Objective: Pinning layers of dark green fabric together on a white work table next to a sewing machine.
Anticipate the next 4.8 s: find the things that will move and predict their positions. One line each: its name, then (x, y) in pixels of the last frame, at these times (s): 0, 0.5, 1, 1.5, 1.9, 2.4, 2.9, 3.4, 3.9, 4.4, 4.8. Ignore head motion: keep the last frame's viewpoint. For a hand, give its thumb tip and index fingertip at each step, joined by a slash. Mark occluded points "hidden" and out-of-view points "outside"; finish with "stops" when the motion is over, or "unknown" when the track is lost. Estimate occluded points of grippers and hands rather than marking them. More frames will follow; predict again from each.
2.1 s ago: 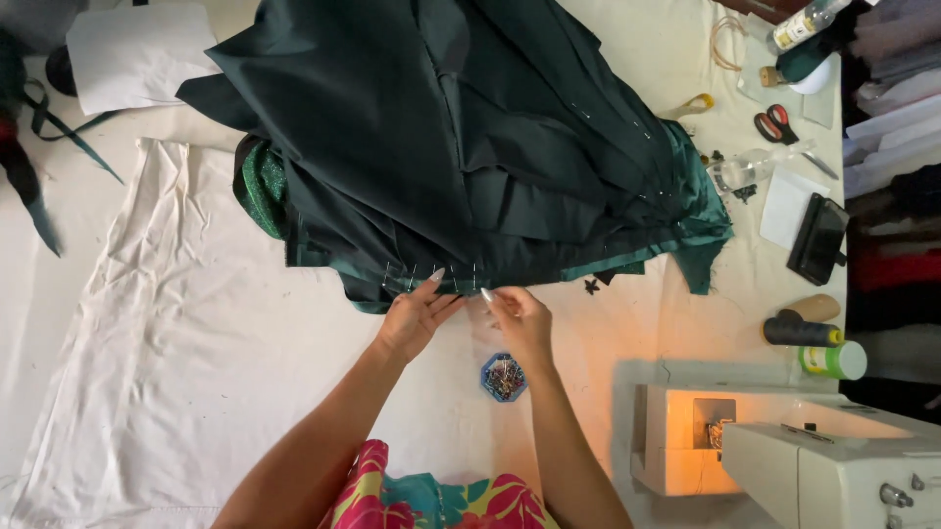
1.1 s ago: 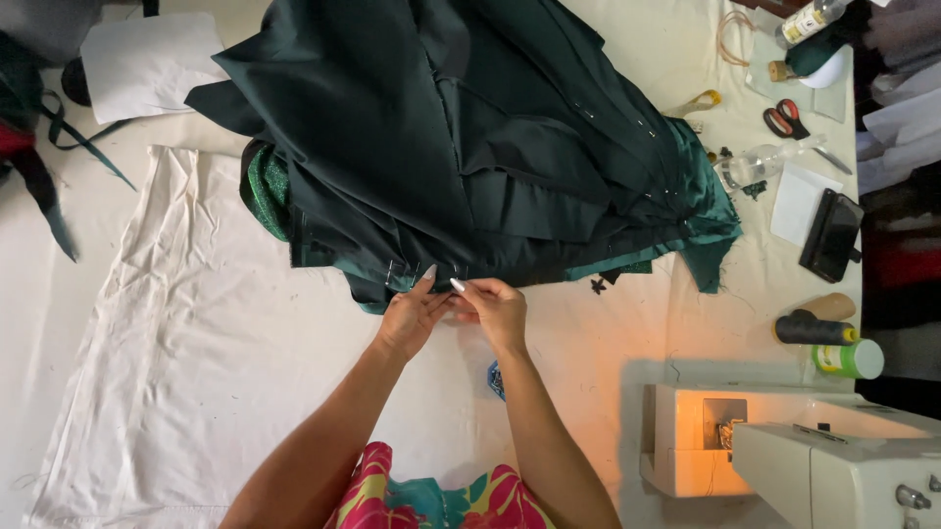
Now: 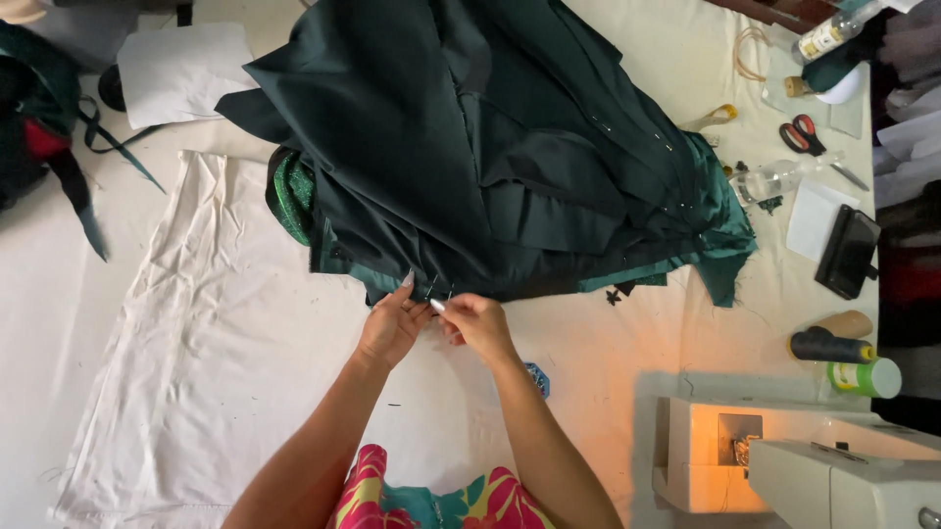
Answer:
dark green satin garment: (485, 162) (483, 158) (483, 165) (485, 164) (485, 168) (491, 178) (498, 182) (475, 187) (473, 184) (455, 187) (461, 178)
blue pin container: (535, 381) (535, 381) (535, 381) (535, 381) (535, 381) (535, 381) (547, 389) (640, 366) stops
left hand: (414, 279)/(419, 278) (403, 278)/(411, 294) (396, 285)/(408, 279) (385, 284)/(391, 286) (384, 281)/(384, 290) (351, 254)/(351, 256) (315, 270)/(282, 312) (292, 302)/(307, 310) (303, 341)/(307, 336) (286, 342)/(301, 331) (301, 325)/(308, 305)
right hand: (441, 309)/(441, 306) (420, 296)/(419, 297) (527, 394)/(522, 399) (405, 311)/(409, 306) (440, 377)/(435, 382) (549, 401)/(548, 396) (529, 405)/(556, 368) (627, 377)/(660, 352) (524, 323)/(535, 298) (602, 300)/(607, 295) (674, 285)/(666, 288)

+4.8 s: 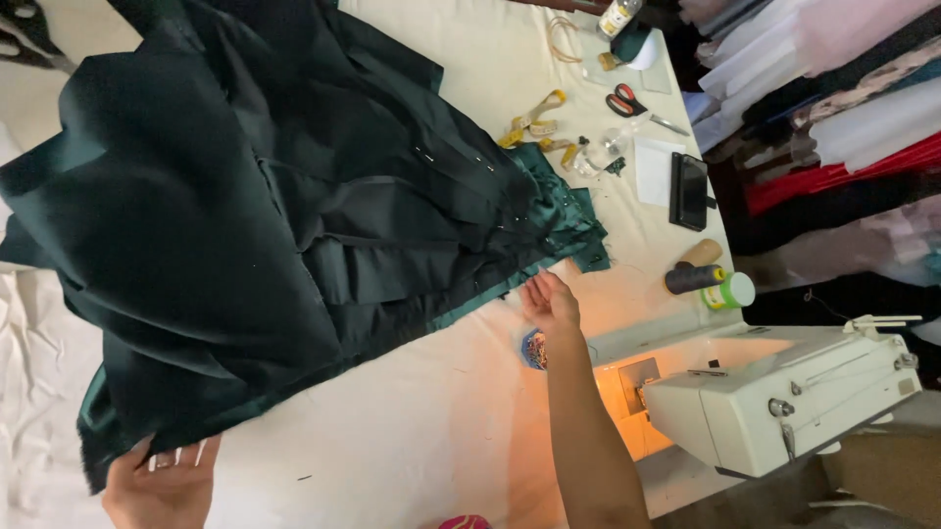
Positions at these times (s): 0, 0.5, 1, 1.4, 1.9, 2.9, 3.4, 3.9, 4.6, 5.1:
dark green satin garment: (294, 228) (296, 215) (241, 227) (209, 240) (167, 255) (249, 237) (206, 105) (1, 251) (200, 342) (132, 374)
left hand: (138, 442)/(150, 415) (260, 348)/(240, 331) outside (175, 375)/(201, 359) (131, 362)/(215, 330) outside/(159, 118) unknown
right hand: (542, 269)/(540, 272) (553, 247)/(551, 253) (566, 188)/(553, 196) (278, 361)/(283, 327) (289, 392)/(316, 356) (216, 339)/(205, 365) (288, 94)/(206, 85) (312, 311)/(304, 322) (360, 417)/(365, 404) (320, 412)/(348, 404)

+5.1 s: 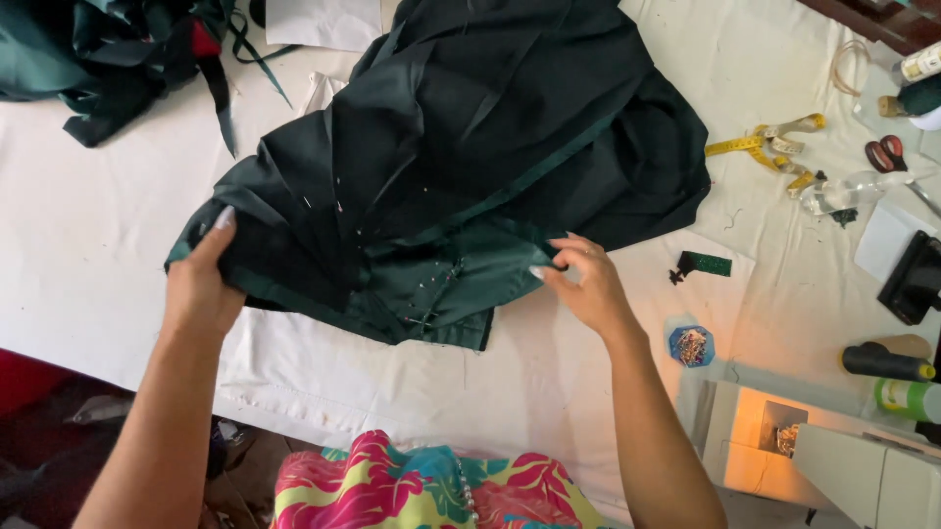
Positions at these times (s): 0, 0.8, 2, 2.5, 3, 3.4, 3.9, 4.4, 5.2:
dark green satin garment: (456, 169) (422, 168) (425, 158) (417, 127) (429, 113) (409, 121) (373, 150) (408, 113) (423, 140)
sparkly green fabric: (414, 133) (414, 133) (414, 133) (414, 133) (414, 133) (487, 114) (647, 127) (593, 202) (543, 270)
left hand: (229, 213)/(242, 201) (225, 272)/(241, 263) (330, 285)/(338, 272) (248, 210)/(253, 200) (277, 243)/(288, 233) (214, 201)/(225, 186) (271, 360)/(265, 337) (517, 364)/(539, 238) (450, 198)/(480, 167)
right hand: (539, 273)/(559, 280) (506, 287)/(543, 280) (649, 199)/(645, 195) outside outside (505, 212)/(515, 208) (778, 144)/(749, 128) (657, 317)/(713, 306) (662, 368)/(668, 372)

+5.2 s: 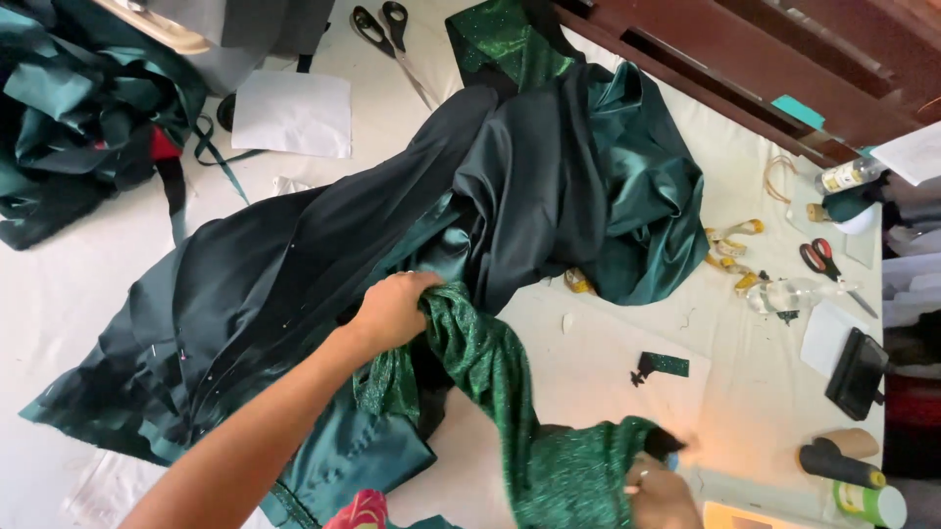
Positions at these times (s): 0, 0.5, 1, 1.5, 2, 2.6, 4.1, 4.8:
dark green satin garment: (382, 257) (390, 236) (406, 211) (407, 249) (428, 268) (428, 269) (397, 331) (420, 358)
sparkly green fabric: (500, 397) (416, 313) (387, 287) (381, 251) (378, 228) (376, 244) stops
left hand: (407, 315)/(440, 281) (389, 257)/(395, 231) (377, 210)/(369, 190) (382, 325)/(369, 326) (413, 270)/(427, 229) (447, 283)/(434, 269) (430, 386)/(441, 344) (263, 479)/(301, 442)
right hand: (625, 487)/(630, 494) (422, 377)/(424, 328) (421, 186)/(450, 166) (502, 279)/(520, 289) (554, 379)/(551, 391) (496, 365)/(499, 362) (549, 427)/(585, 422) (656, 519)/(652, 523)

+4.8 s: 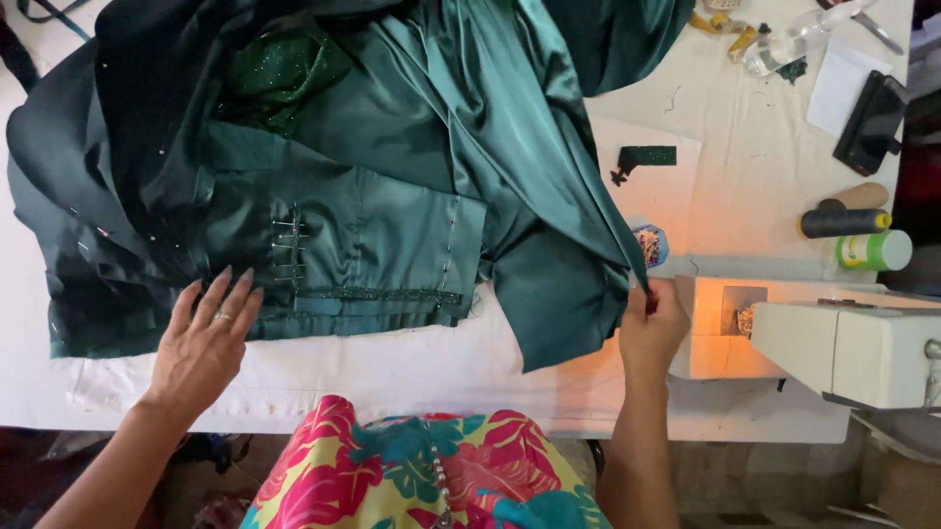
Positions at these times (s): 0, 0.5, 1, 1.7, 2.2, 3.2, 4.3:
dark green satin garment: (346, 169) (346, 168) (321, 160) (345, 132) (362, 159) (310, 195) (309, 174)
left hand: (234, 330)/(259, 289) (243, 309)/(257, 296) (221, 331)/(243, 312) (429, 163)/(406, 111) (357, 73)/(315, 113) (222, 150)/(223, 163) outside
right hand: (639, 286)/(636, 292) (678, 245)/(676, 252) (479, 203)/(473, 186) (488, 286)/(482, 302) (468, 295)/(464, 307) (435, 297)/(434, 275) (403, 305)/(450, 289)

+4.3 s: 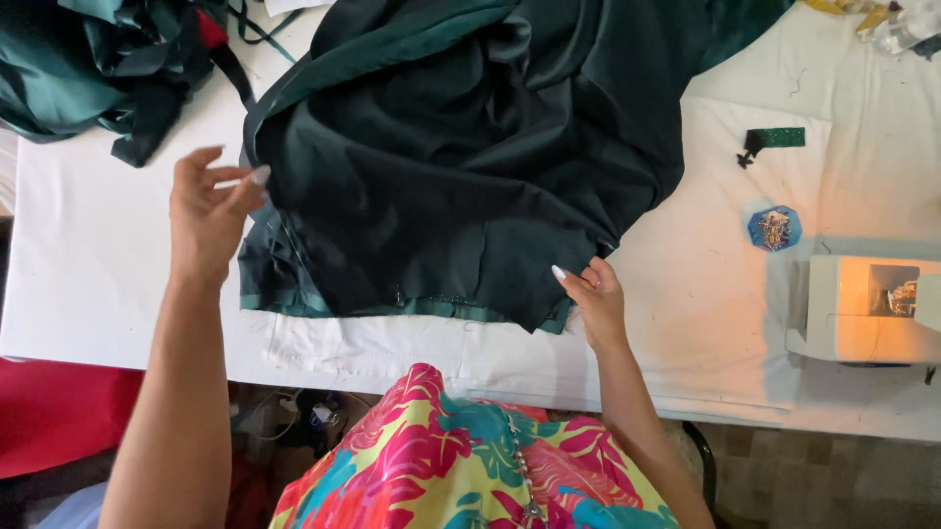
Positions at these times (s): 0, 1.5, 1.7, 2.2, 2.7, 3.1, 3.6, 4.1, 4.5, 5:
dark green satin garment: (470, 154) (482, 174) (478, 180) (473, 182) (461, 193) (449, 182) (471, 163) (428, 182) (423, 173) (418, 152)
left hand: (261, 174)/(213, 149) (330, 291)/(321, 282) (323, 288)/(318, 276) (322, 262)/(320, 252) (315, 237)/(310, 240) (288, 195)/(262, 207) (304, 251)/(302, 244) (369, 228)/(359, 214) (283, 274)/(284, 266) (333, 316)/(329, 305)
right hand: (558, 271)/(592, 260) (553, 302)/(561, 285) (558, 303)/(564, 286) (570, 296)/(574, 281) (579, 296)/(585, 277) (606, 278)/(623, 249) (546, 294)/(557, 275) (402, 304)/(439, 261) (380, 248)/(388, 237) (399, 217)/(386, 212)

